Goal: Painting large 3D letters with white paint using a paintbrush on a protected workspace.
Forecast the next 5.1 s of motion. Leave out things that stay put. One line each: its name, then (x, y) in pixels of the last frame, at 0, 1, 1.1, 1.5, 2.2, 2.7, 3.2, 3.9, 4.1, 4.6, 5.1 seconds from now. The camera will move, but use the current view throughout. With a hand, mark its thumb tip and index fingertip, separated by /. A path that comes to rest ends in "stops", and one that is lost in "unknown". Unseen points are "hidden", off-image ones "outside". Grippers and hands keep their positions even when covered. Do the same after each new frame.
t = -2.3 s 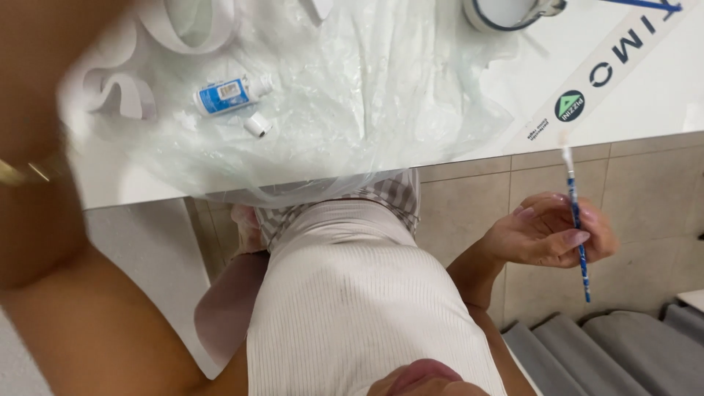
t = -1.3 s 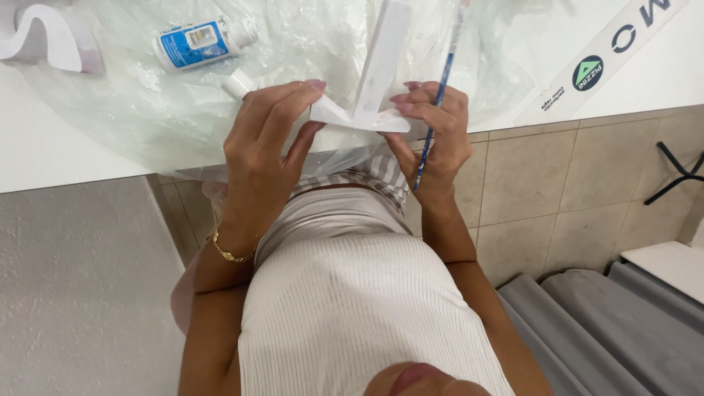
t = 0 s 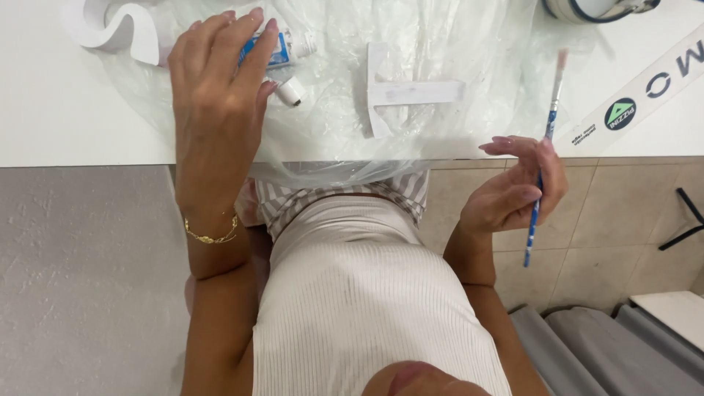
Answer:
blue paintbrush: (544, 160) (448, 160) (459, 142) (517, 126) outside (688, 99) (523, 108) (521, 136) (510, 137) (504, 144) (503, 145)
white 3D letter T: (401, 92) (401, 92) (401, 92) (401, 92) (401, 92) (401, 92) (405, 98) (416, 101) (413, 100) (419, 100) (419, 101)
small white paint bottle with blue label: (275, 48) (296, 82) (297, 86) (266, 68) (265, 61) stops
left hand: (270, 75)/(270, 29) (280, 75)/(297, 70) (279, 76)/(297, 72) (272, 77)/(264, 54) (318, 116)/(306, 100) (387, 147)/(354, 93) (382, 85)/(373, 72) (382, 118)/(379, 97) (382, 116)/(378, 97) (389, 119)/(377, 98) (388, 115)/(383, 95)
right hand: (537, 191)/(534, 151) (434, 146)/(423, 138) (442, 132)/(429, 127) (532, 122)/(511, 116) (696, 24)/(635, 31) outside/(700, 106) (548, 111)/(527, 110) (531, 129)/(514, 127) (512, 126)/(495, 125) (505, 136)/(488, 132) (508, 140)/(492, 132)

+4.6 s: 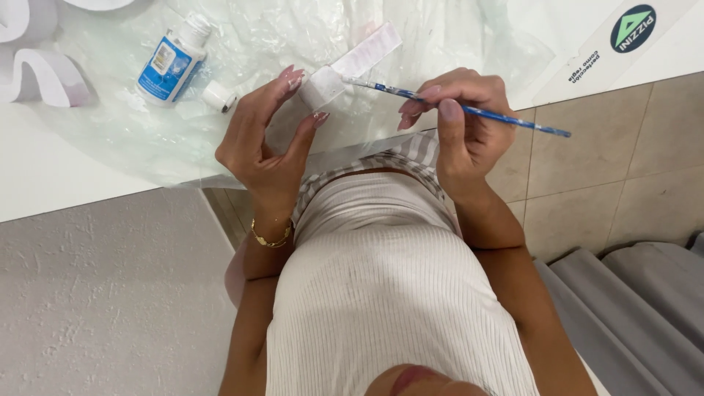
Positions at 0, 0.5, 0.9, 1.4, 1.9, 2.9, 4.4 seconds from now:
blue paintbrush: (453, 106) (454, 107) (466, 107) (496, 66) (463, 53) (479, 52) (481, 52)
white 3D letter T: (345, 72) (349, 71) (347, 70) (334, 76) (345, 111) (343, 105) (345, 101)
left hand: (320, 101)/(290, 83) (319, 96)/(297, 77) (309, 91)/(292, 73) (304, 101)/(275, 78) (317, 123)/(293, 97) (312, 115)/(290, 90) (312, 112)/(292, 93)
right hand: (451, 96)/(433, 94) (458, 100)/(439, 92) (463, 93)/(437, 91) (470, 56)/(458, 58) (441, 55)/(420, 56) (432, 53)/(408, 61) (456, 49)/(423, 69)

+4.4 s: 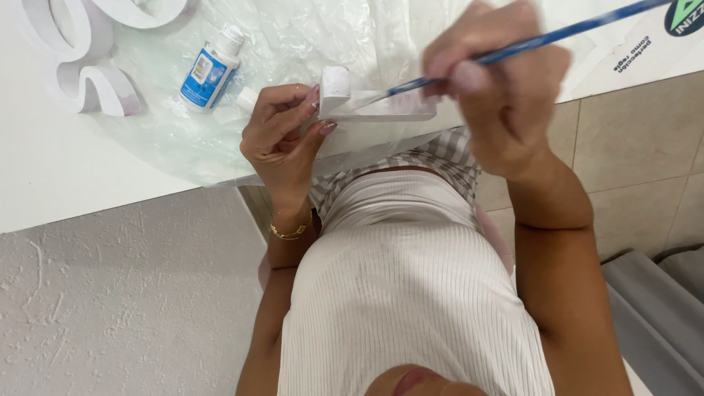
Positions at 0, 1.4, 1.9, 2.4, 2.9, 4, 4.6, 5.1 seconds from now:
blue paintbrush: (500, 53) (531, 52) (514, 56) (536, 73) (539, 75) (463, 45) (500, 54) (460, 52)
white 3D letter T: (365, 105) (365, 104) (366, 98) (368, 100) (364, 100) (359, 92) (361, 95) (357, 91)
left hand: (333, 115)/(314, 99) (329, 116)/(316, 108) (329, 112)/(318, 102) (328, 112)/(323, 105) (322, 112)/(319, 103) (325, 106)/(311, 90) (324, 106)/(313, 91) (323, 100)/(312, 83)
right hand: (473, 51)/(440, 72) (540, 34)/(499, 54) (513, 42)/(477, 58) (530, 64)/(499, 73) (542, 58)/(503, 73) (472, 35)/(421, 65) (507, 38)/(472, 61) (464, 42)/(423, 55)

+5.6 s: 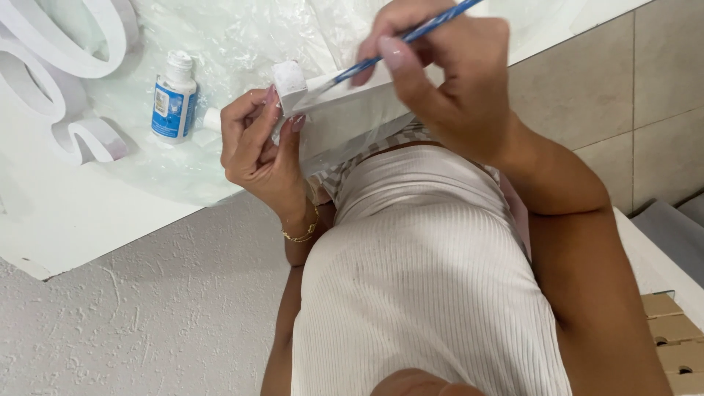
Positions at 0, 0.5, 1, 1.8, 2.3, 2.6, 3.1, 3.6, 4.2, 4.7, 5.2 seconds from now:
blue paintbrush: (398, 42) (413, 40) (431, 29) (500, 26) (498, 28) (428, 45) (389, 56) (416, 52) (416, 65) (470, 71) (484, 145)
white 3D letter T: (324, 90) (327, 87) (327, 89) (326, 91) (325, 88) (324, 90) (312, 120) (312, 127) (313, 128) (305, 130) (319, 129)
left hand: (291, 106)/(272, 95) (293, 107)/(273, 96) (294, 109)/(272, 98) (293, 110)/(274, 101) (291, 111)/(268, 99) (293, 107)/(246, 94) (281, 126)/(254, 98) (282, 131)/(260, 102) (282, 134)/(266, 103) (279, 137)/(265, 105) (286, 132)/(270, 102)
right hand: (390, 31)/(366, 63) (422, 22)/(391, 46) (430, 23)/(393, 50) (498, 7)/(466, 16) (513, 6)/(467, 34) (407, 45)/(386, 56) (369, 47)/(361, 64) (367, 65)/(358, 68) (371, 77)/(357, 77) (395, 81)/(367, 85) (377, 134)/(369, 115)

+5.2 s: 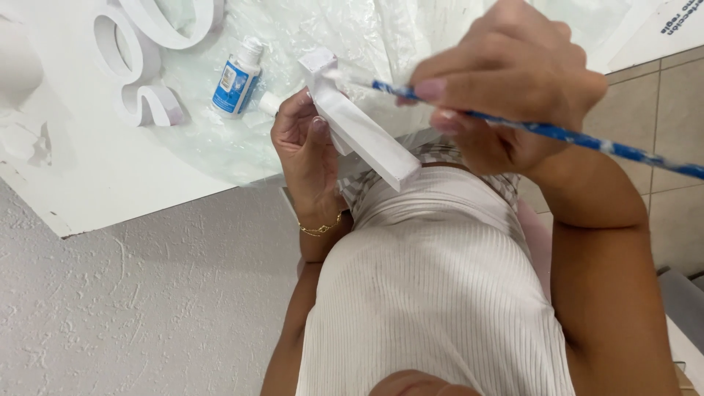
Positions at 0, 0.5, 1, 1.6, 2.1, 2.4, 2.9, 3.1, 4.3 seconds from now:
blue paintbrush: (523, 126) (514, 140) (520, 122) (521, 47) (421, 0) (465, 61) (503, 98) (487, 121) (500, 137)
white 3D letter T: (352, 123) (355, 122) (355, 121) (347, 125) (331, 130) (331, 132) (343, 138) (345, 140) (357, 130)
left hand: (321, 120)/(311, 92) (325, 119)/(311, 93) (322, 120)/(310, 93) (317, 124)/(309, 97) (306, 128)/(304, 103) (307, 131)/(301, 104) (314, 133)/(311, 111) (318, 135)/(313, 111) (322, 124)/(312, 100)
right hand: (424, 103)/(415, 91) (408, 122)/(400, 107) (417, 104)/(403, 91) (448, 50)/(433, 51) (401, 16)/(389, 45) (390, 69)/(376, 74) (429, 107)/(419, 97) (420, 121)/(413, 115) (415, 121)/(410, 116)

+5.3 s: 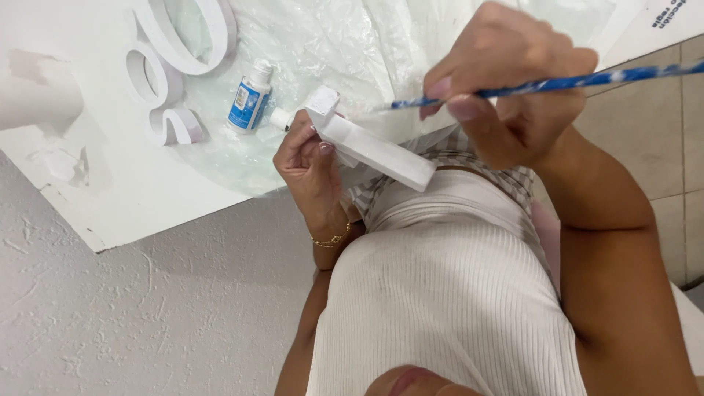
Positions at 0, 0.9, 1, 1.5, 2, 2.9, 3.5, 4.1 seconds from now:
blue paintbrush: (528, 87) (492, 80) (512, 63) (516, 64) (512, 69) (509, 29) (400, 26) (398, 14)
white 3D letter T: (361, 143) (366, 111) (360, 108) (363, 108) (357, 109) (361, 118) (371, 139) (369, 139)
left hand: (331, 141)/(320, 121) (338, 133)/(292, 135) (334, 133)/(291, 141) (331, 132)/(298, 153) (327, 132)/(294, 154) (325, 136)/(295, 155) (331, 146)/(300, 161) (329, 145)/(297, 161)
right hand: (446, 91)/(435, 85) (490, 68)/(451, 77) (496, 56)/(460, 70) (491, 59)/(446, 76) (483, 65)/(445, 79) (519, 15)/(480, 27) outside/(388, 27) outside/(398, 13)

